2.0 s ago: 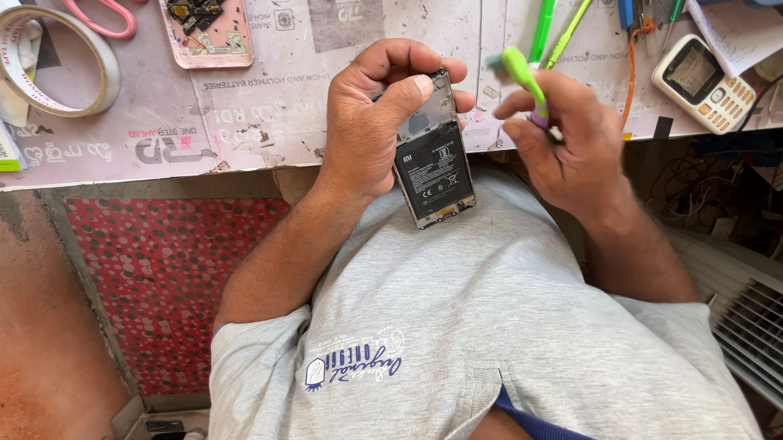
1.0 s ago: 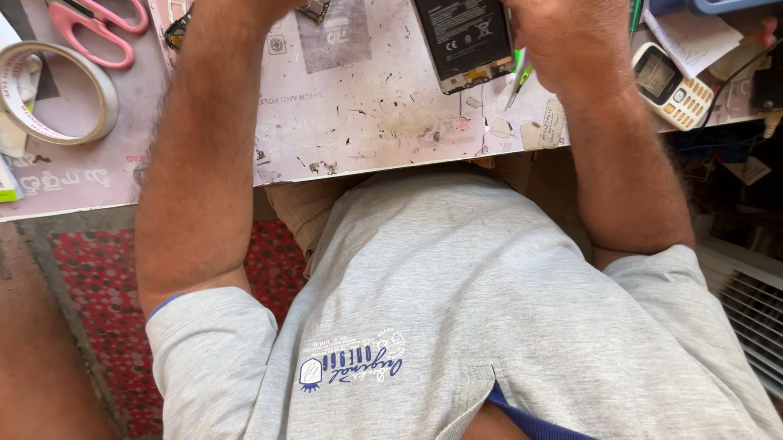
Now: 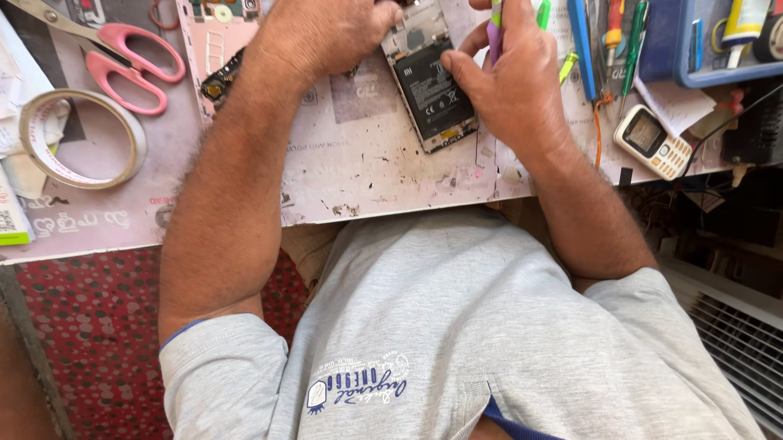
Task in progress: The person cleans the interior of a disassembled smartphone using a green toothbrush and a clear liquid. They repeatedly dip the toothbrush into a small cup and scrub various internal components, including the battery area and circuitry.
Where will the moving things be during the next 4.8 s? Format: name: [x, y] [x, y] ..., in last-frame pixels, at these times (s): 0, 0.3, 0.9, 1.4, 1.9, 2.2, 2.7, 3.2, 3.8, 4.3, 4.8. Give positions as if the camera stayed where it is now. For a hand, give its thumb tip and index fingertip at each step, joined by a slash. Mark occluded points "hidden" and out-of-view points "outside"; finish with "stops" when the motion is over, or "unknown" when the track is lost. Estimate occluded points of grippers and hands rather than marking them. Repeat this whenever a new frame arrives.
green toothbrush with purple grip: [495, 24] [494, 22] [489, 16] outside [504, 6] [487, 14] [495, 12] [495, 10] [496, 15] [508, 9] [500, 18]
right hand: [450, 56]/[477, 10] [483, 47]/[489, 10] [494, 27]/[512, 15] [516, 14]/[516, 2] [528, 16]/[523, 8] [517, 11]/[509, 12] [522, 4]/[513, 6] [530, 6]/[519, 10] [534, 9]/[520, 15] [535, 5]/[524, 12] outside/[529, 10]

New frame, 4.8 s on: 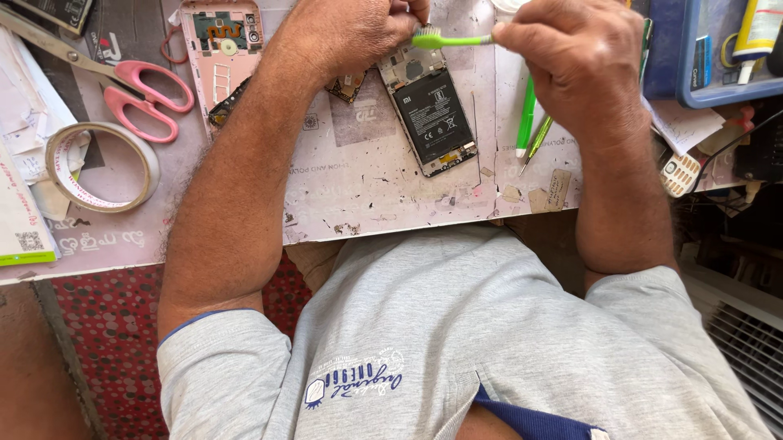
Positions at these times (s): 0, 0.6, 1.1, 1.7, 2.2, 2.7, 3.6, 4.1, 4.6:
green toothbrush with purple grip: [488, 39] [493, 37] [492, 42] [513, 9] [506, 14] [501, 20] [504, 21] [502, 20] [508, 16]
left hand: [411, 25]/[419, 24] [411, 28]/[417, 25] [412, 31]/[421, 21] outside [415, 16]/[427, 1] stops
right hand: [518, 17]/[515, 32] [522, 21]/[514, 30] [520, 31]/[512, 40] outside [529, 10]/[518, 13] stops

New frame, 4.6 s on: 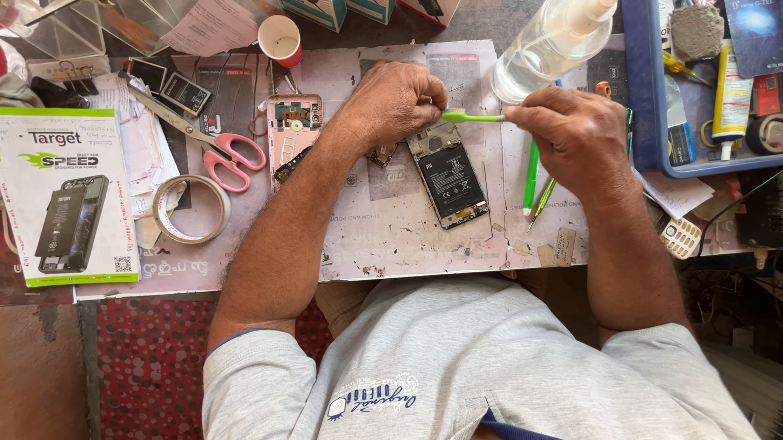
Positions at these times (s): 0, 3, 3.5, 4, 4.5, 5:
green toothbrush with purple grip: [502, 117] hidden [442, 171] [455, 170] [458, 173] [493, 165]
opened smartphone frame with black battery: [447, 171] [430, 178] [430, 182] [429, 181] [436, 178] [438, 204]
left hand: [436, 116]/[443, 108] [447, 208]/[403, 174] [419, 197]/[393, 170] [408, 182]/[408, 181] [425, 169]/[425, 167] [417, 198]/[424, 169]
right hand: [518, 117]/[511, 119] [492, 133]/[490, 131] [436, 188]/[443, 151] [432, 184]/[444, 146] [435, 190]/[447, 153] [490, 173]/[488, 160]

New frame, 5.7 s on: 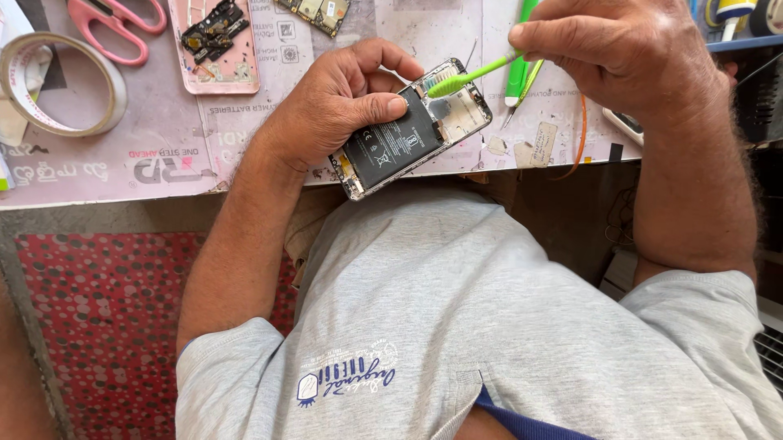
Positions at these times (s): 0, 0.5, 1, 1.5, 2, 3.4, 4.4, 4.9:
green toothbrush with purple grip: [513, 56] [511, 35] [506, 39] [504, 47] [495, 47] [497, 44] stops
right hand: [534, 41]/[530, 42] [532, 26]/[517, 25] [519, 38]/[515, 30] [515, 43]/[514, 32] [513, 33]/[508, 25] [522, 35]/[517, 28] stops

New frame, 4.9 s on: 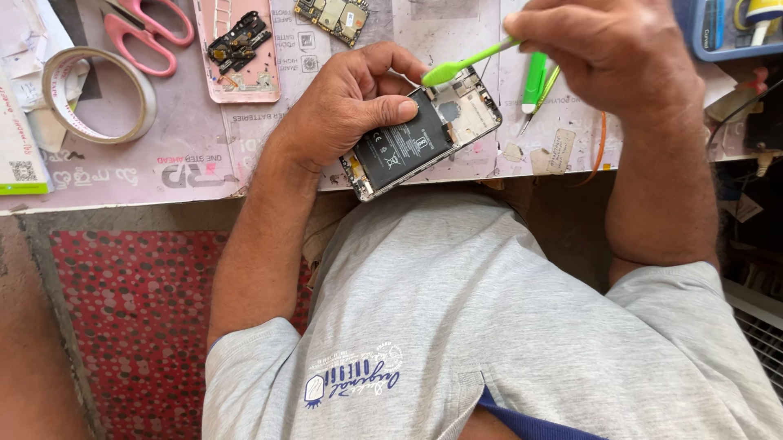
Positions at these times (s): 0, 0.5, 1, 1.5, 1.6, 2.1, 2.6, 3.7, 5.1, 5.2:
green toothbrush with purple grip: [507, 44] outside outside outside outside outside [548, 49] [508, 82] [497, 90] [501, 89]
opened smartphone frame with black battery: [418, 132] [416, 88] [411, 94] [411, 94] [411, 94] [411, 94] [411, 94] [425, 90] [428, 99] [428, 99]
left hand: [415, 113]/[423, 79] [399, 70]/[391, 35] outside outside outside unknown

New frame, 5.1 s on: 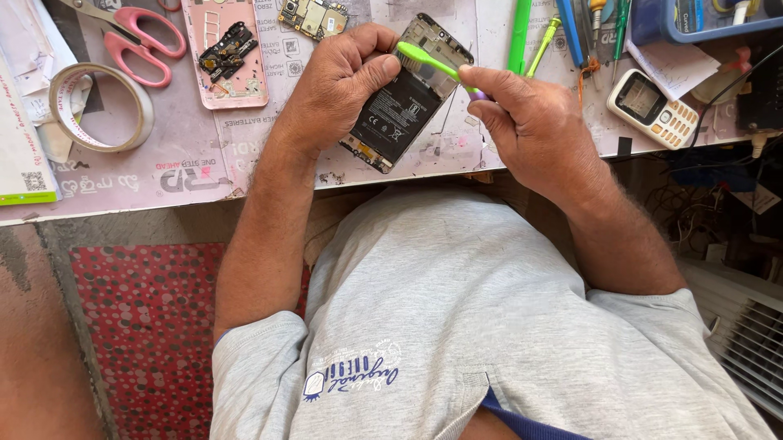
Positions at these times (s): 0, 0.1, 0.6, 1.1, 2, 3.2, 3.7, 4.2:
green toothbrush with purple grip: [467, 82] [471, 81] [468, 95] [499, 56] [512, 66] [485, 78] [488, 70] [489, 66]
opened smartphone frame with black battery: [406, 94] [406, 93] [408, 94] [396, 101] [395, 105] [394, 118] stops
left hand: [401, 61]/[413, 55] [400, 64]/[413, 54] [402, 59]/[415, 48] [415, 67]/[421, 54] [415, 75]/[416, 70] [409, 92]/[419, 77] stops
right hand: [470, 105]/[467, 70] [473, 105]/[472, 69] [470, 116]/[467, 81] [501, 76]/[503, 47] [520, 82]/[523, 60] [515, 60]/[506, 58] [505, 50]/[500, 51] [512, 48]/[495, 47]

